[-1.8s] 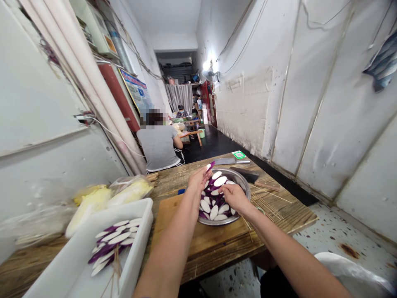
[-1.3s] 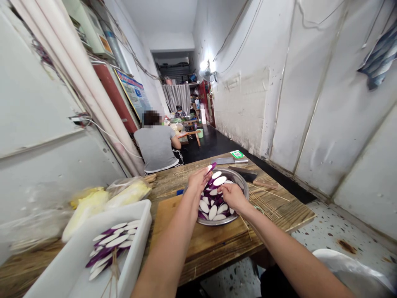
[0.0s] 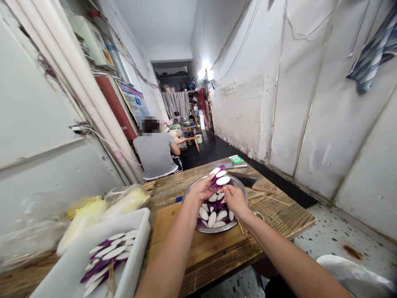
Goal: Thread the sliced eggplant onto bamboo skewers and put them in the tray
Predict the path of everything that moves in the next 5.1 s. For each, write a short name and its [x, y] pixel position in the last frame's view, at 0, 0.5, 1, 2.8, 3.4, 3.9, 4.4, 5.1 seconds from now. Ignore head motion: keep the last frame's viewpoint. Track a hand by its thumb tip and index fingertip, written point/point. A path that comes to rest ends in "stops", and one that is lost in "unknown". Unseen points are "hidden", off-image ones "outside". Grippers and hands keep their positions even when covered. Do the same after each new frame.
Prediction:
bamboo skewer with eggplant slices: [223, 182] [222, 183] [222, 185] hidden hidden [219, 187] [217, 190] [217, 190]
purple and white eggplant slice: [215, 172] [215, 172] [215, 173] hidden hidden [209, 179] [206, 182] [206, 183]
purple and white eggplant slice: hidden hidden hidden hidden [216, 186] [210, 173] [204, 172] [205, 172]
left hand: [215, 174]/[216, 174] [219, 175]/[220, 176] [223, 180]/[222, 180] [223, 190]/[220, 192] [216, 185]/[216, 184] [210, 174]/[211, 172] [202, 172]/[206, 172] [203, 172]/[204, 173]

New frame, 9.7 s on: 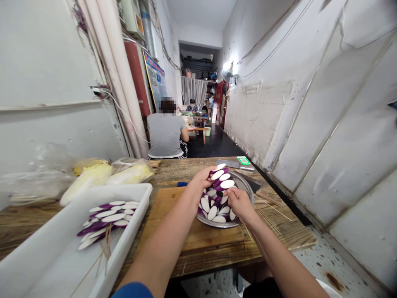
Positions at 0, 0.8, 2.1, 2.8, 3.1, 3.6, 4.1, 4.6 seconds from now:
bamboo skewer with eggplant slices: [226, 185] [231, 180] [231, 182] [228, 182] [226, 183] [226, 184] [228, 176] [230, 178]
purple and white eggplant slice: [217, 175] [225, 169] [227, 169] [222, 171] [218, 172] [218, 173] [222, 165] [225, 164]
purple and white eggplant slice: [219, 167] [227, 162] [228, 163] [223, 165] [221, 166] [222, 165] [225, 158] [228, 159]
left hand: [218, 168]/[214, 169] [222, 162]/[227, 167] [230, 167]/[232, 170] [226, 166]/[229, 168] [218, 164]/[220, 165] [220, 164]/[222, 166] [228, 172]/[228, 171] [230, 173]/[232, 174]

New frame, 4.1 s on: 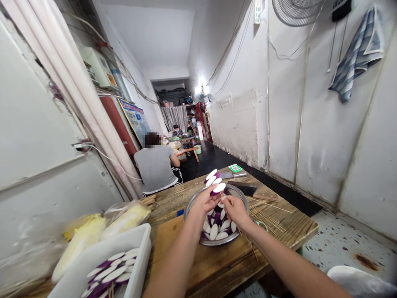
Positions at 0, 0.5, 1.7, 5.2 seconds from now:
bamboo skewer with eggplant slices: [219, 190] [222, 190] [217, 194] outside
left hand: [218, 185]/[219, 184] [221, 186]/[223, 186] [212, 180]/[212, 178] [224, 194]/[226, 197]
right hand: [223, 198]/[221, 204] [225, 198]/[222, 205] [222, 202]/[218, 209] [271, 218]/[271, 218]

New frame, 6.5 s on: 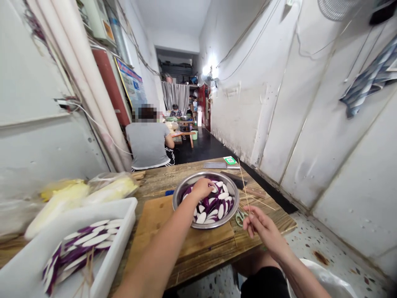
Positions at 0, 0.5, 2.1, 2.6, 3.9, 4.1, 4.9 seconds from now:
thin bamboo skewer: [246, 197] [235, 209] [221, 201] [222, 200] [224, 202] [224, 202] [227, 214]
purple and white eggplant slice: [213, 186] [217, 178] [203, 174] [204, 174] [207, 176] [209, 176] [220, 180]
left hand: [214, 190]/[216, 188] [217, 175]/[219, 174] [200, 172]/[204, 173] [201, 172]/[203, 173] [206, 176]/[206, 174] [207, 176]/[207, 175] [217, 179]/[217, 180]
right hand: [249, 214]/[241, 211] [242, 219]/[234, 219] [212, 187]/[207, 189] [211, 187]/[207, 189] [214, 189]/[208, 192] [215, 189]/[209, 192] [218, 185]/[214, 189]

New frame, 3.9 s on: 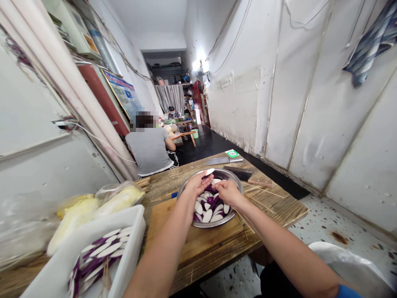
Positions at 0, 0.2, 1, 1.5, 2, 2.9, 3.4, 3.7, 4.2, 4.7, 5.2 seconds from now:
thin bamboo skewer: [228, 197] [228, 197] [233, 209] [229, 199] [232, 202] [234, 207] [228, 203] stops
purple and white eggplant slice: [208, 173] [210, 173] [221, 175] [221, 176] [229, 171] [224, 173] [215, 180] stops
purple and white eggplant slice: hidden hidden hidden hidden [219, 183] [209, 177] [205, 172] [206, 172] [205, 172] [204, 172] [201, 173]
left hand: [207, 173]/[207, 171] [208, 173]/[208, 172] [218, 175]/[218, 175] [218, 177]/[218, 177] [220, 182]/[218, 185] [212, 175]/[210, 176] [204, 171]/[204, 171] [202, 168]/[202, 171] [201, 167]/[200, 171] [201, 171]/[199, 169] [201, 171]/[199, 168]
right hand: [216, 185]/[211, 188] [217, 185]/[212, 189] [220, 180]/[217, 186] [219, 182]/[217, 187] [227, 173]/[225, 177] [222, 176]/[221, 180] [215, 184]/[214, 190] stops

